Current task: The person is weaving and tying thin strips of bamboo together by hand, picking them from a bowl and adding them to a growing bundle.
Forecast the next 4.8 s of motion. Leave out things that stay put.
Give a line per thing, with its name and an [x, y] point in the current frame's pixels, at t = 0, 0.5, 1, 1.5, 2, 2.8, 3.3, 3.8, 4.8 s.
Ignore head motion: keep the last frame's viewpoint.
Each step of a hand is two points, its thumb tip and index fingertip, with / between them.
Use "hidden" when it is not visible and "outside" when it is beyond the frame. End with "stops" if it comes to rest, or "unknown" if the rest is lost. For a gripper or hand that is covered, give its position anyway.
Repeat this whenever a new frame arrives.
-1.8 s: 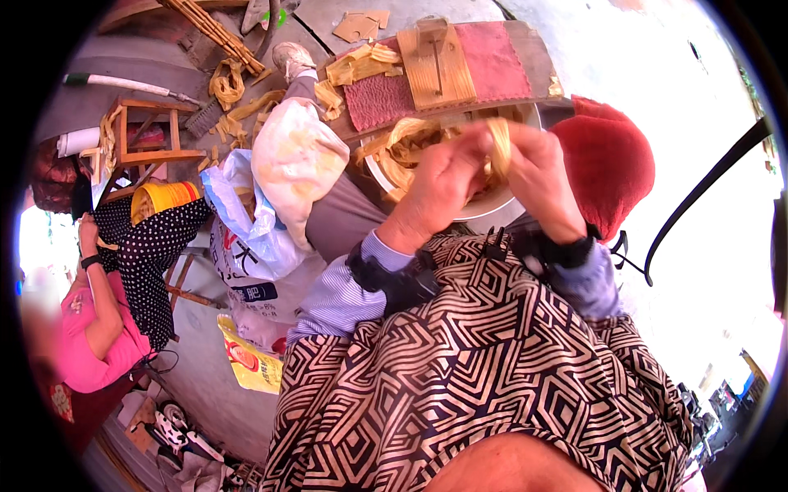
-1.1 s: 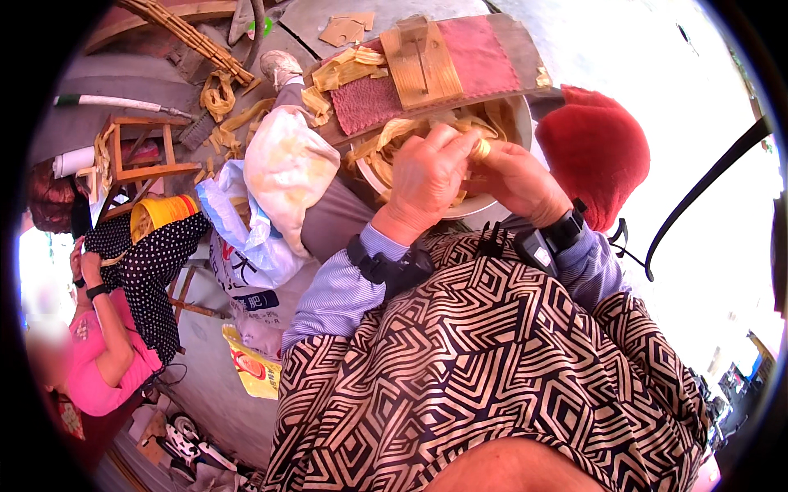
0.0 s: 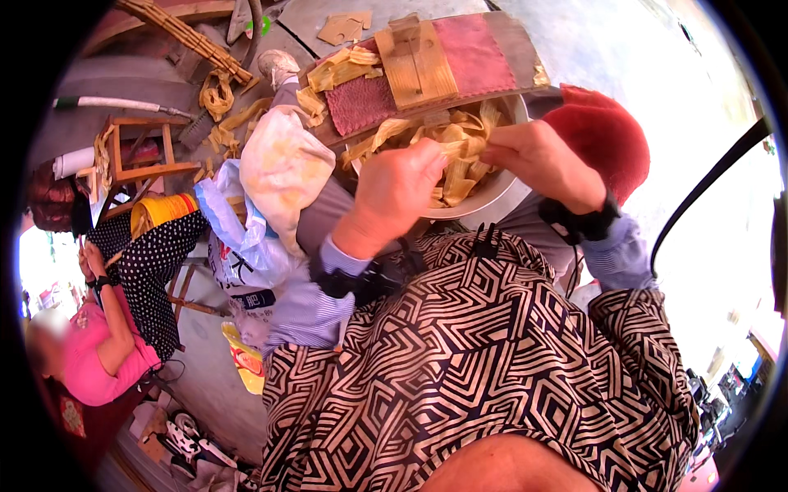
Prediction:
pale yellow flexible strip: [461, 149] [455, 157] [430, 82] [445, 152] [439, 198] [473, 158] [474, 141] [457, 158] [474, 152]
left hand: [442, 162]/[437, 162] [436, 155]/[426, 166] [408, 78]/[407, 79] [451, 120]/[468, 115] [435, 146]/[442, 154] [455, 168]/[464, 145] [473, 160]/[470, 138] [468, 178]/[475, 177] [471, 162]/[470, 129]
right hand: [489, 159]/[489, 147] [478, 157]/[467, 147] [458, 72]/[460, 67] [447, 123]/[442, 109] [487, 213]/[478, 208] [466, 157]/[473, 169] [466, 150]/[460, 143] [469, 150]/[461, 134] [470, 156]/[459, 144]

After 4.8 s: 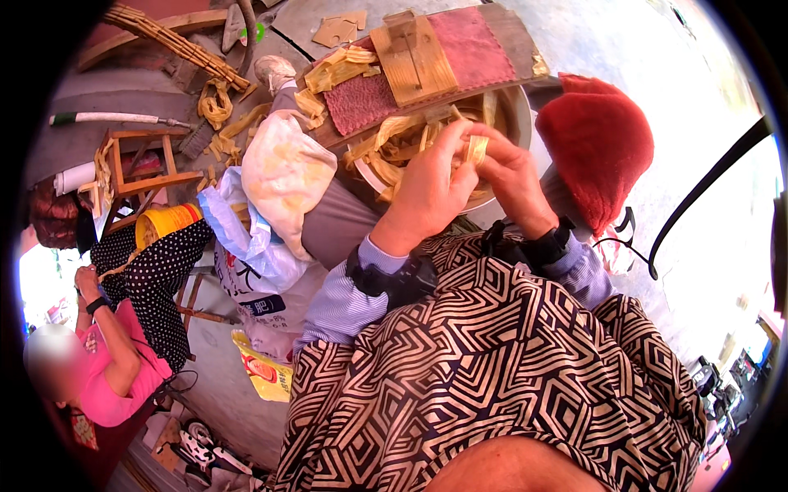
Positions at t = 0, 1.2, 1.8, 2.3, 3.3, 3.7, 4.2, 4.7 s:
pale yellow flexible strip: [475, 149] [469, 165] [473, 179] [429, 76] [463, 165] [468, 119] [462, 149] [460, 125]
left hand: [473, 160]/[470, 126] [451, 176]/[446, 175] [457, 178]/[448, 189] [402, 82]/[407, 81] [454, 95]/[463, 118] [474, 146]/[482, 138] [445, 156]/[457, 127] [458, 138]/[459, 127]
right hand: [472, 153]/[459, 141] [487, 178]/[499, 170] [491, 180]/[492, 178] [457, 69]/[455, 65] [443, 168]/[443, 184] [468, 121]/[457, 104] [452, 143]/[442, 161] [466, 150]/[463, 142]

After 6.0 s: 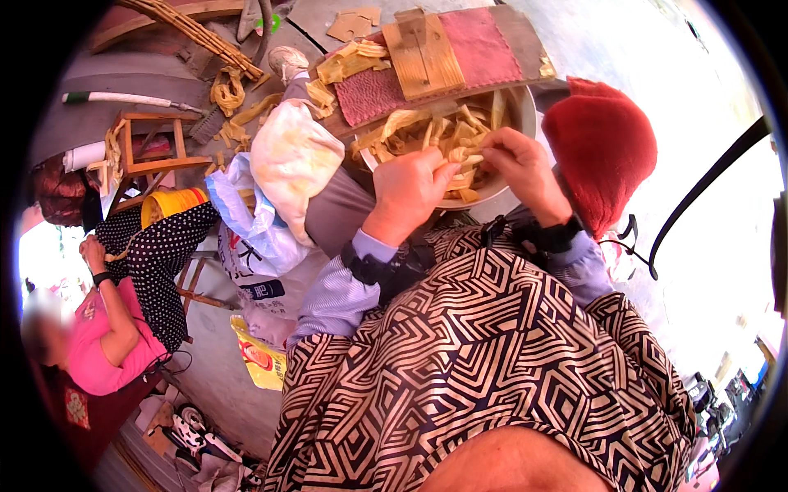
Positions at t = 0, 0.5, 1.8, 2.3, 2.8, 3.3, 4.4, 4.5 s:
pale yellow flexible strip: [465, 157] [450, 141] [431, 71] [450, 139] [525, 144] [495, 164] [475, 145] [472, 153]
left hand: [455, 166]/[435, 166] [448, 175]/[444, 164] [410, 71]/[405, 71] [461, 106]/[477, 104] [491, 151]/[500, 152] [481, 173]/[485, 161] [450, 154]/[450, 144] [453, 156]/[453, 145]
right hand: [488, 146]/[485, 138] [492, 179]/[483, 144] [468, 63]/[465, 57] [453, 92]/[463, 93] [494, 147]/[474, 145] [496, 166]/[492, 159] [502, 147]/[498, 103] [501, 148]/[491, 98]

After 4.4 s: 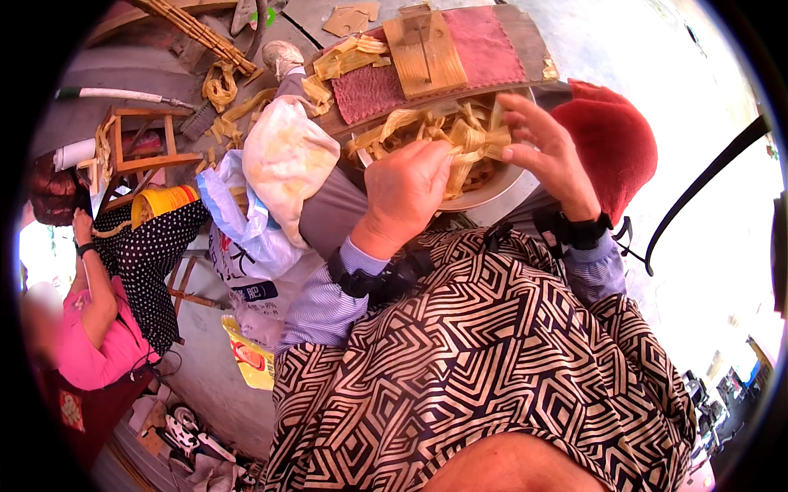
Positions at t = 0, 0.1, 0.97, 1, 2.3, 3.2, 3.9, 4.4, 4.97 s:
pale yellow flexible strip: [474, 148] [471, 156] [437, 91] [432, 86] [463, 150] [469, 131] [461, 151] [477, 147] [487, 174]
left hand: [449, 156]/[449, 146] [451, 158]/[452, 147] [414, 99]/[419, 99] [411, 91]/[416, 90] [451, 99]/[463, 117] [474, 135]/[475, 116] [449, 143]/[443, 153] [466, 155]/[458, 155] [461, 182]/[459, 193]
right hand: [502, 150]/[499, 105] [501, 151]/[493, 100] [467, 84]/[464, 89] [463, 75]/[459, 79] [440, 147]/[442, 161] [466, 138]/[459, 136] [497, 111]/[498, 86] [486, 141]/[496, 128] [527, 171]/[529, 160]

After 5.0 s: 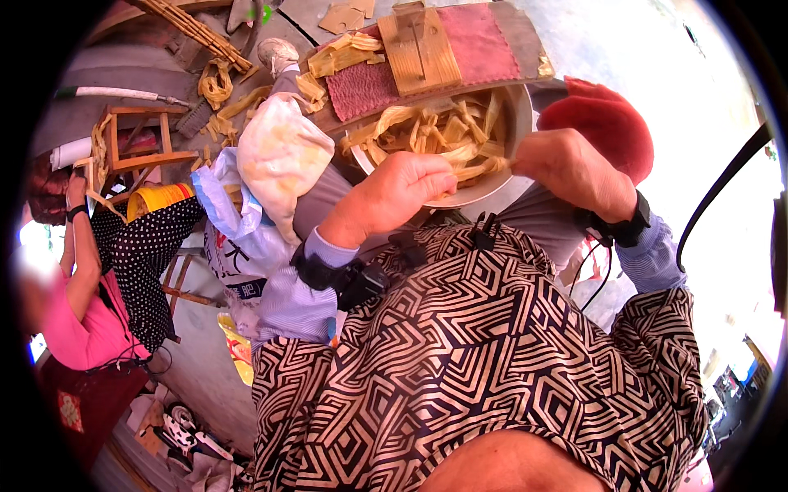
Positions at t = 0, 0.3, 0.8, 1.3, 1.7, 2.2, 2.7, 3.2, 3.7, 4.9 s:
pale yellow flexible strip: [480, 169] [452, 129] [445, 97] [489, 116] [468, 110] [452, 141] [456, 139] [460, 143] [454, 122] [415, 98]
left hand: [454, 177]/[452, 188] [447, 112]/[467, 126] [435, 89]/[454, 95] [465, 132]/[464, 119] [464, 135]/[480, 109] [443, 143]/[457, 120] [438, 140]/[438, 125] [461, 150]/[458, 159] [410, 117]/[402, 102] [403, 99]/[418, 104]
right hand: [521, 166]/[523, 155] [483, 191]/[454, 166] [475, 166]/[473, 138] [478, 123]/[472, 111] [473, 109]/[467, 107] [457, 153]/[460, 144] [475, 135]/[446, 134] [470, 156]/[462, 147] [495, 126]/[496, 117] [502, 106]/[495, 105]

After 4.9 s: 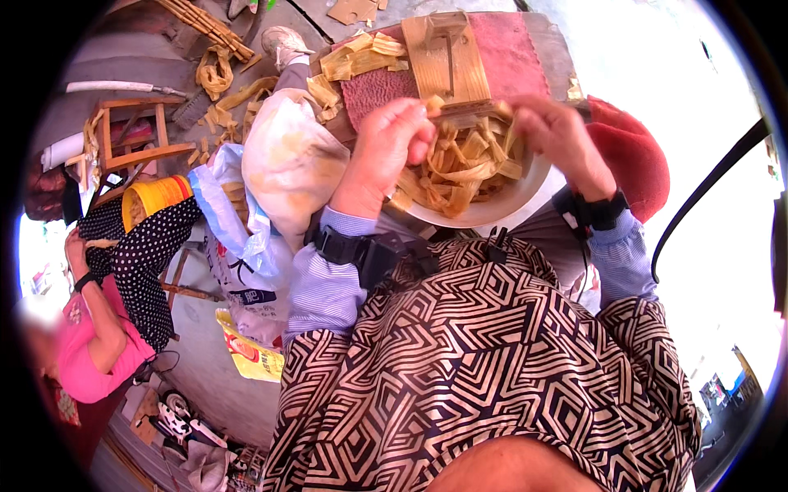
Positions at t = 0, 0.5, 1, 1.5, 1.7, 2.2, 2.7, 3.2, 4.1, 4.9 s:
pale yellow flexible strip: [433, 108] [473, 194] [532, 392] hidden hidden hidden hidden hidden hidden hidden
long pale yellow flexible strip: hidden [497, 145] [494, 160] [539, 235] [510, 213] [412, 170] [438, 267] [454, 286] [461, 236] [520, 192]
left hand: [422, 109]/[436, 115] outside [495, 380]/[534, 365] [510, 243]/[520, 212] [458, 272]/[456, 267] [314, 206]/[389, 203] [269, 220]/[277, 220] [274, 236]/[270, 229] [414, 236]/[412, 233] [513, 197]/[511, 190]
right hand: [521, 122]/[513, 118] [520, 123]/[513, 115] [517, 163]/[522, 159] [574, 243]/[558, 243] [580, 160]/[572, 158] [440, 270]/[432, 225] [593, 270]/[592, 262] [659, 271]/[657, 253] [520, 248]/[522, 241] [534, 166]/[527, 177]

